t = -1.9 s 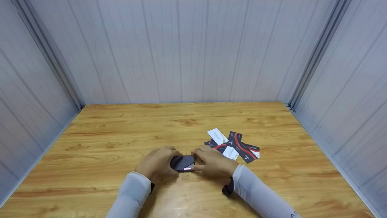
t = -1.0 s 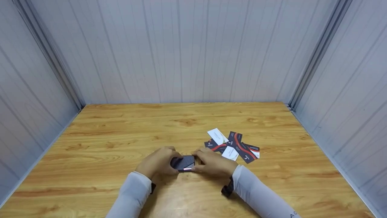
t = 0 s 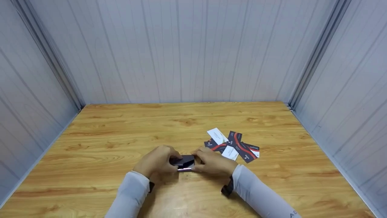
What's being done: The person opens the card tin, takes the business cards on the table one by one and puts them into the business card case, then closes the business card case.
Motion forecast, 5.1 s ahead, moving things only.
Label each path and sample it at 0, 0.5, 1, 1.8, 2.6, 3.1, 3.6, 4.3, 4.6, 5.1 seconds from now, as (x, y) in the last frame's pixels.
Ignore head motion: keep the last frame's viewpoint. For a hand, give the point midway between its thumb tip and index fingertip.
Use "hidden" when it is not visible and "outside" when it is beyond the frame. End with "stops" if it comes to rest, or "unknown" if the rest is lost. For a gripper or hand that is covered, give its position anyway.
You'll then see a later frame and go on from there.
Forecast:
left hand: (177, 163) (175, 160) (172, 151) (171, 145) (173, 157) stops
right hand: (189, 160) (189, 160) (192, 161) (191, 162) (192, 162) (191, 161) (195, 155) (215, 139) (218, 137) (218, 141)

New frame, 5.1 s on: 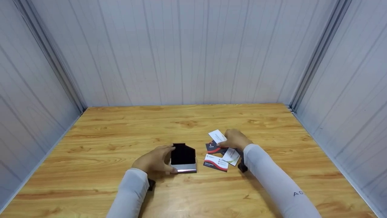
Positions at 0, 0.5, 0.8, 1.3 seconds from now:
right hand: (220, 143) (218, 140) (217, 138) (215, 131)

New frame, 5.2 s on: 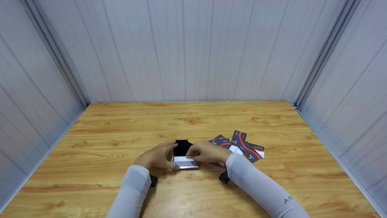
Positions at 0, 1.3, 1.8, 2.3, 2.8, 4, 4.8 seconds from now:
white business card with red and black wave: hidden (218, 160) (217, 159) (215, 159) (210, 156) (187, 148) (186, 155)
right hand: (188, 158) (215, 159) (212, 158) (210, 156) (207, 149) (187, 142) (185, 149)

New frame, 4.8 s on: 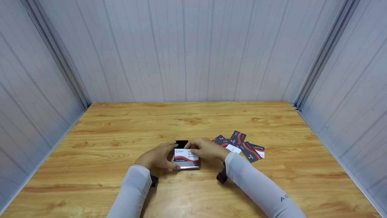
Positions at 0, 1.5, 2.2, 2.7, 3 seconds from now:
right hand: (185, 150) (187, 156) (198, 146) (219, 144) (230, 144)

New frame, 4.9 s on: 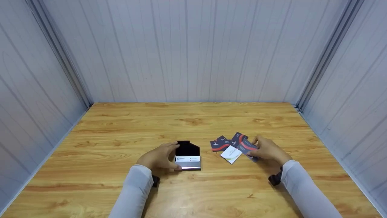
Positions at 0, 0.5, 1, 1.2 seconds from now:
dark business card with red wave: (249, 150) (248, 148) (244, 145) (241, 144)
right hand: (248, 148) (249, 142) (246, 140) (242, 139)

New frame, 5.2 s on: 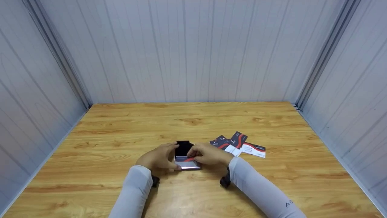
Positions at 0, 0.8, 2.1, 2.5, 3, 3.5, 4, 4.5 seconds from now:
white business card with red and black wave: (253, 150) hidden (254, 150) (255, 150) (255, 149) (254, 144) (249, 139) (235, 138)
right hand: (189, 157) (222, 144) (256, 150) (257, 150) (255, 145) (257, 138) (252, 133) (238, 133)

